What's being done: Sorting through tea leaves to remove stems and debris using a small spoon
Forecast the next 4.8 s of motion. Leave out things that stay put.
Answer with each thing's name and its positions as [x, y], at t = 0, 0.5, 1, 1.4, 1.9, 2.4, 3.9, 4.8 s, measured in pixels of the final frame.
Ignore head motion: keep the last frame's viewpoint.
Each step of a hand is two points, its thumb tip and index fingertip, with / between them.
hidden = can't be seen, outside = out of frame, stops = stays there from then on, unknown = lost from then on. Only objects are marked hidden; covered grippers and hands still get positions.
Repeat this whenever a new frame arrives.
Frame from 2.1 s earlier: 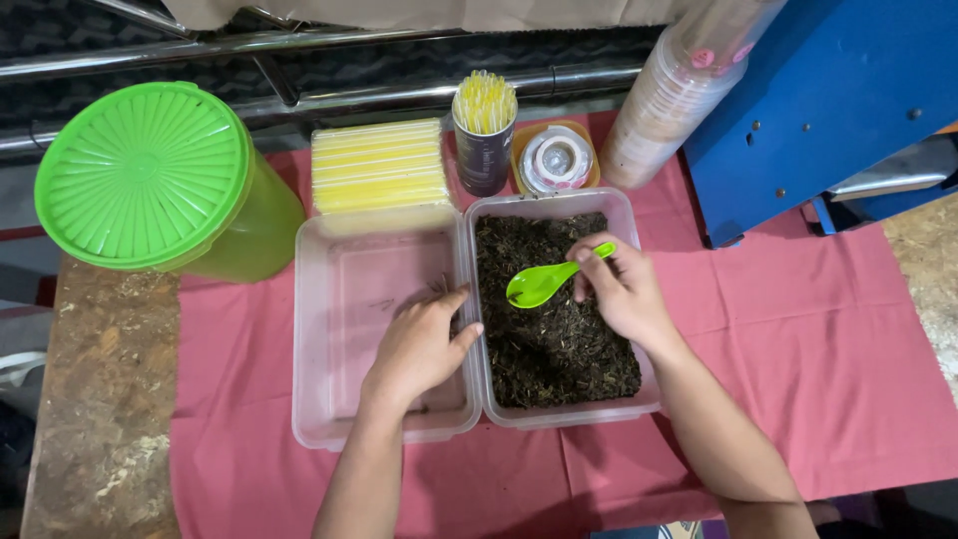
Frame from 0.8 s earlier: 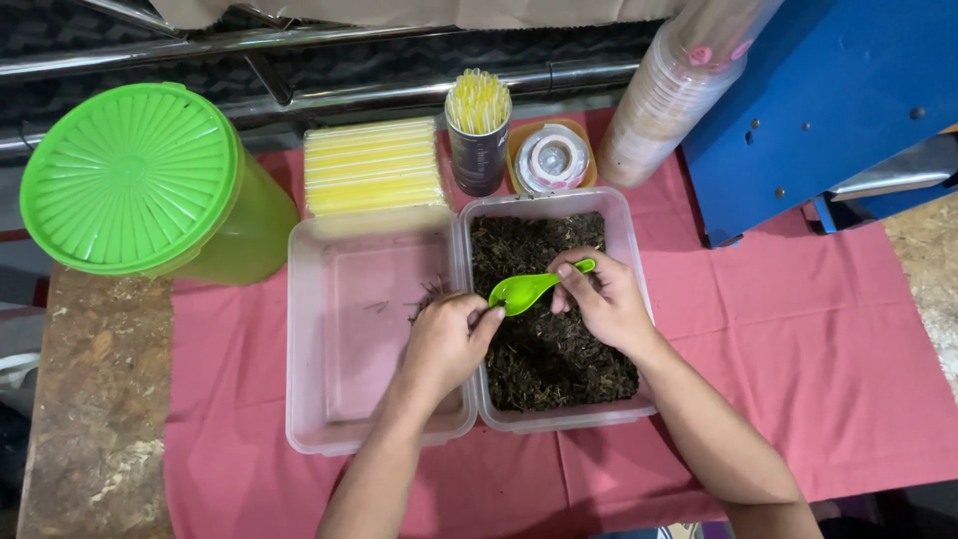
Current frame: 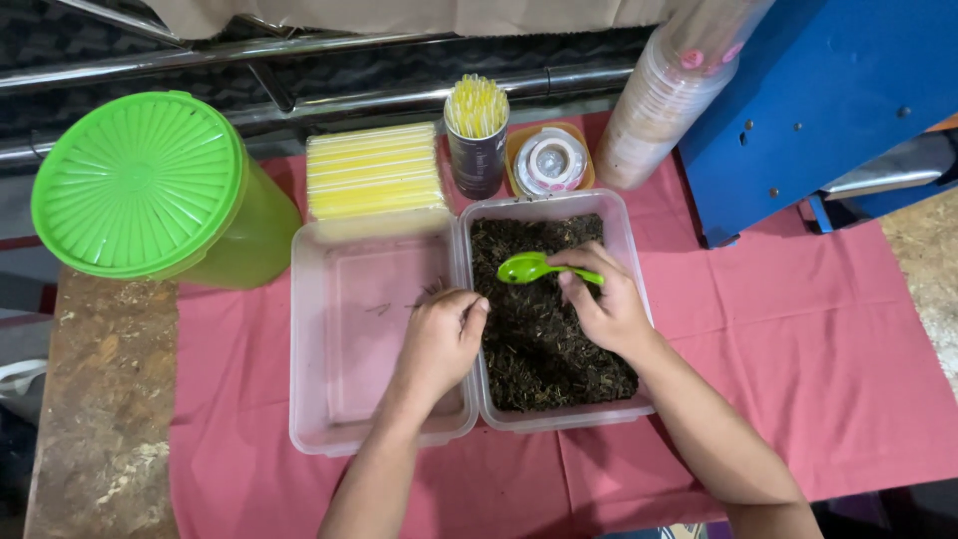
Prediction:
small green plastic spoon: [539, 268] [542, 269] [540, 269] [541, 269] [553, 267] [573, 250] [604, 260] [594, 271]
left hand: [483, 303]/[486, 313] [444, 300]/[444, 299] [438, 304]/[435, 296] [452, 311]/[458, 307] [415, 297]/[411, 313] [475, 336]/[465, 285] stops
right hand: [565, 270]/[549, 260] [566, 273]/[548, 263] [566, 272]/[549, 264] [566, 272]/[549, 263] [576, 261]/[563, 255] [588, 253]/[581, 247] [614, 251]/[612, 245] [599, 261]/[606, 258]

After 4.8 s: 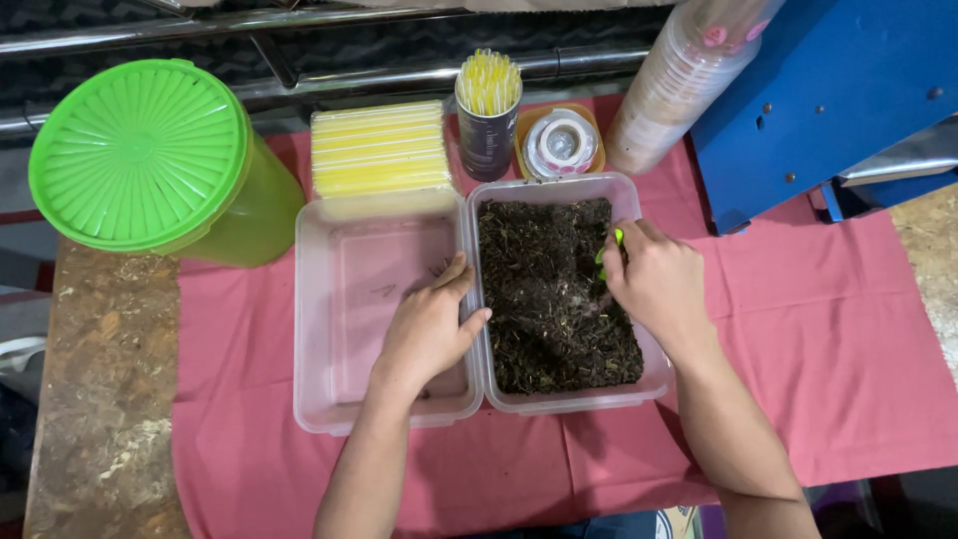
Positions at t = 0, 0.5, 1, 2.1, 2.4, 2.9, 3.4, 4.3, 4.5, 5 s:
small green plastic spoon: [603, 256] [568, 291] [589, 288] [570, 258] [570, 262] [566, 262] [567, 265] [553, 285] [553, 285] [557, 273]
left hand: [486, 315]/[474, 272] [486, 315]/[474, 272] [486, 314]/[474, 272] [486, 314]/[473, 283] [487, 315]/[474, 281] [486, 314]/[475, 279] [486, 313]/[474, 272] [513, 304]/[505, 293] [514, 307]/[508, 296] [504, 291]/[501, 299]
right hand: [610, 246]/[617, 243] [576, 267]/[569, 267] [597, 260]/[598, 263] [591, 244]/[581, 250] [591, 246]/[581, 250] [584, 247]/[577, 249] [589, 242]/[579, 247] [572, 258]/[563, 266] [572, 257]/[563, 265] [578, 251]/[568, 254]

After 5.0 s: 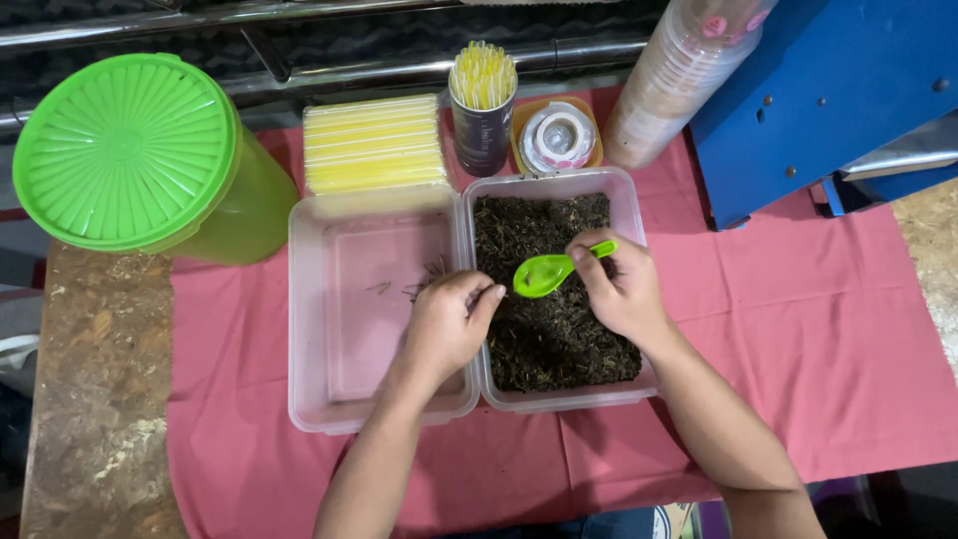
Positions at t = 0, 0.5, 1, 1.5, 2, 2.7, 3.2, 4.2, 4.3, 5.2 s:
small green plastic spoon: [554, 269] [568, 255] [570, 254] [570, 255] [568, 256] [558, 269] [542, 296] [560, 250] [565, 246] [545, 216]
left hand: [500, 289]/[497, 296] [477, 277]/[489, 275] [468, 275]/[466, 287] [449, 284]/[459, 281] [424, 282]/[430, 279] [488, 289]/[483, 273] [518, 310]/[506, 304] [479, 280]/[487, 276] [469, 275]/[473, 271] [431, 273]/[432, 277]
right hand: [575, 247]/[565, 251] [599, 240]/[582, 243] [609, 234]/[589, 240] [606, 232]/[589, 236] [602, 234]/[586, 239] [588, 244]/[575, 251] [555, 267]/[545, 270] [586, 253]/[569, 248] [594, 250]/[579, 243] [572, 239]/[556, 220]

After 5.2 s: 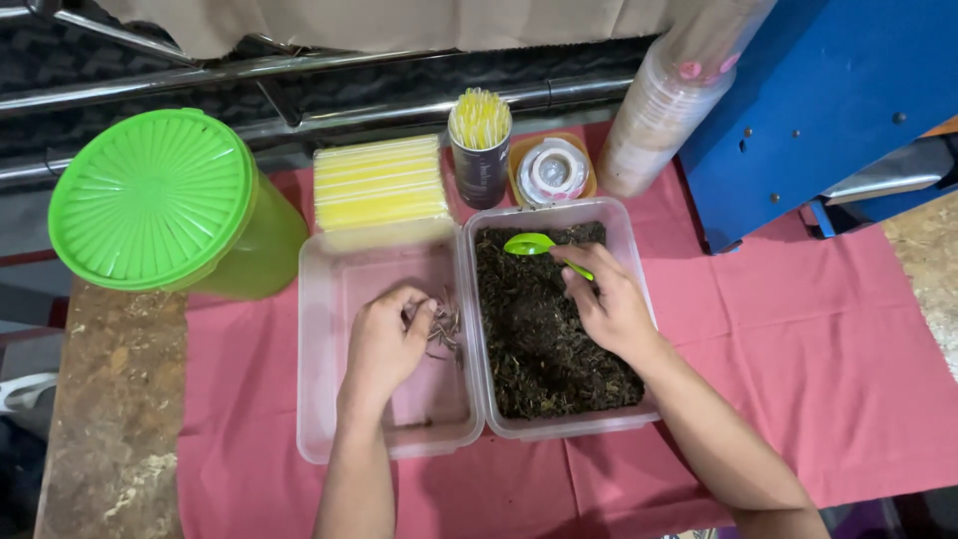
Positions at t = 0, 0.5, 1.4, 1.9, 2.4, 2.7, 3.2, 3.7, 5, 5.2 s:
small green plastic spoon: [540, 247] [557, 239] [600, 291] [592, 277] [581, 303] [575, 307] [560, 299] [539, 307] stops
left hand: [432, 305]/[434, 309] [436, 306]/[428, 322] [471, 340]/[469, 297] [474, 339]/[472, 300] [476, 338]/[472, 300] [475, 338]/[473, 300] [488, 328]/[488, 305] [496, 326]/[498, 331] stops
right hand: [567, 268]/[550, 251] [592, 258]/[571, 245] [605, 265]/[614, 267] [611, 252]/[608, 257] [589, 271]/[587, 277] [586, 273]/[578, 280] [586, 267]/[575, 280] [565, 278]/[554, 287] stops

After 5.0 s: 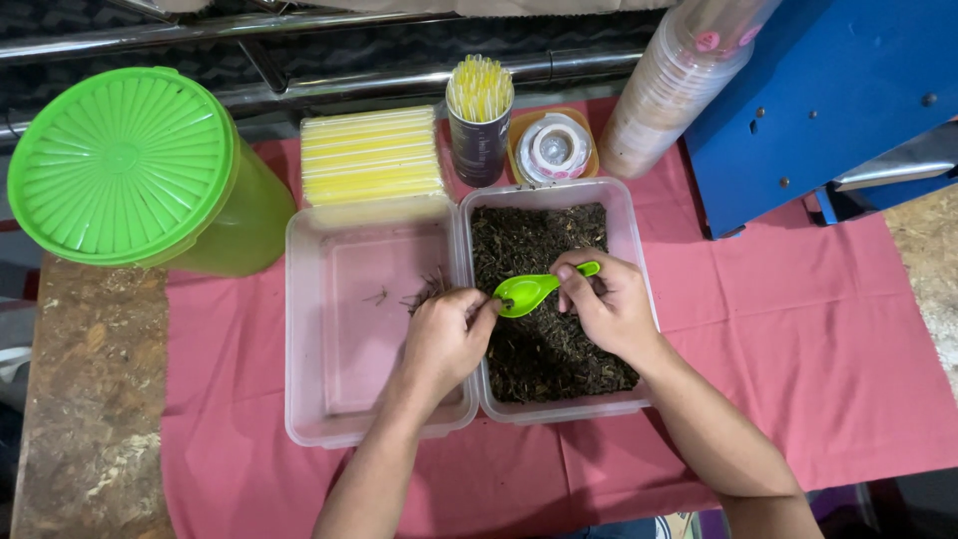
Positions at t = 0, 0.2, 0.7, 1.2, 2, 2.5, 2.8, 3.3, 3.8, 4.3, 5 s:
small green plastic spoon: [537, 290] [537, 289] [541, 281] [538, 281] [542, 278] [548, 263] [551, 255] [550, 249] [548, 229] [524, 248] [553, 243]
left hand: [499, 306]/[493, 317] [498, 305]/[493, 314] [499, 308]/[498, 310] [497, 315]/[495, 312] [487, 297]/[495, 293] [465, 300]/[469, 294] [432, 303]/[431, 297] [414, 305]/[420, 298] [424, 297]/[432, 292] [426, 298]/[433, 296] [425, 306]/[426, 300]
right hand: [561, 265]/[550, 271] [563, 263]/[552, 270] [567, 260]/[557, 270] [552, 276]/[548, 277] [554, 277]/[550, 276] [562, 272]/[554, 267] [568, 263]/[557, 259] [573, 254]/[560, 249] [572, 249]/[558, 237] [544, 265]/[529, 255] [573, 252]/[559, 247]

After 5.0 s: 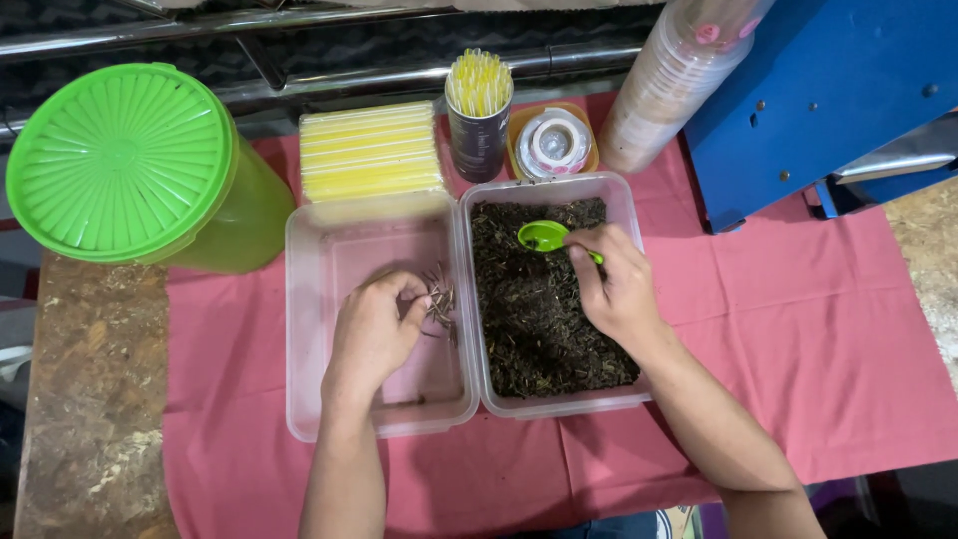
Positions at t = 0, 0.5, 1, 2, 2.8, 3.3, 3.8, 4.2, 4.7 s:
small green plastic spoon: [552, 238] [559, 237] [564, 261] [563, 279] [554, 313] [564, 277] [586, 258] [597, 250] [594, 260]
left hand: [425, 302]/[426, 296] [422, 311]/[422, 303] [469, 324]/[467, 284] [468, 334]/[468, 283] stops
right hand: [572, 246]/[559, 242] [588, 238]/[573, 233] [585, 265]/[581, 251] [576, 251]/[574, 262] [552, 287]/[549, 295] [577, 262]/[572, 256] [599, 257]/[596, 255] [615, 242]/[607, 242] [614, 241]/[605, 242]

